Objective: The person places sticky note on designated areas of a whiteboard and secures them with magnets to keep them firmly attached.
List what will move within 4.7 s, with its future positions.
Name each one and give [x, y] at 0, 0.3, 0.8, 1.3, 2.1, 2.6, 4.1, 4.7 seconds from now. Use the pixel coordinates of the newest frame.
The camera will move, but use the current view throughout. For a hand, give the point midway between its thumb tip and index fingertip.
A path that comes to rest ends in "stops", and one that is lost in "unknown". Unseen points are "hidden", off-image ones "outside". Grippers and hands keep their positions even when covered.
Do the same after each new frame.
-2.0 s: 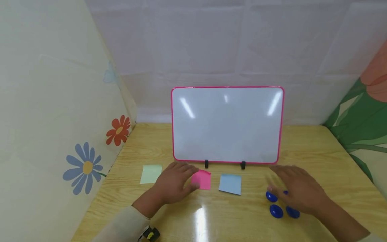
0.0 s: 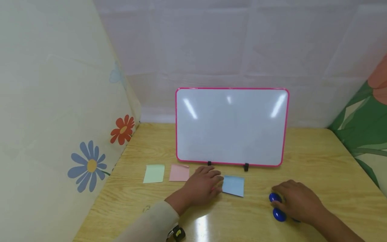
light blue sticky note: [233, 186] [233, 186] [233, 186] [233, 186] [235, 187] [235, 186] [241, 165] [243, 158]
round blue magnet: [275, 198] [275, 198] [275, 198] [276, 198] [276, 199] [275, 198] [278, 171] [276, 161]
left hand: [216, 184] [217, 184] [219, 184] [220, 184] [221, 182] [220, 179] [226, 155] [228, 148]
right hand: [266, 198] [266, 200] [266, 201] [266, 202] [267, 202] [266, 200] [269, 173] [269, 164]

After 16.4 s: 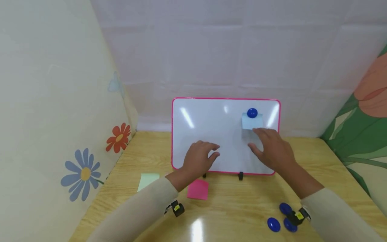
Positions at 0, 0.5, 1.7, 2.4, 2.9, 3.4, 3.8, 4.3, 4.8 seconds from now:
left hand: [213, 151] [201, 157] [191, 172] [186, 176] stops
right hand: [246, 139] [248, 147] [254, 161] [259, 168] [263, 172] [266, 179] [269, 184] [270, 187] [271, 193]

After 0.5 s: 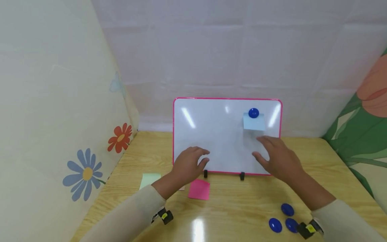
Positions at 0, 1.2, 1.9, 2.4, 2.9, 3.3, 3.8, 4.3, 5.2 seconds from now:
left hand: [202, 157] [192, 172] [187, 176] [186, 176] [186, 177] stops
right hand: [250, 147] [256, 161] [261, 169] [264, 172] [268, 179] [270, 185] [271, 188] [272, 194] [273, 204]

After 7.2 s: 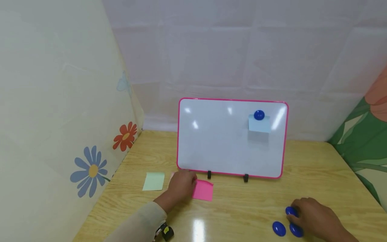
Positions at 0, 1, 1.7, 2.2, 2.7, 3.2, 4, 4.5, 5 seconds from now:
hot pink sticky note: [203, 190] [207, 189] [211, 188] [212, 186] [213, 181] [214, 176] [217, 168] [219, 164] [219, 160]
round blue magnet: [291, 212] [291, 211] [290, 207] [289, 201] [288, 190] [285, 182] [279, 170] [275, 163] [272, 159]
left hand: [189, 182] [189, 181] [195, 180] [197, 177] [198, 172] [200, 167] [202, 159] [204, 155] [204, 151]
right hand: [282, 215] [281, 214] [280, 211] [279, 205] [280, 193] [278, 185] [271, 173] [267, 166] [264, 162]

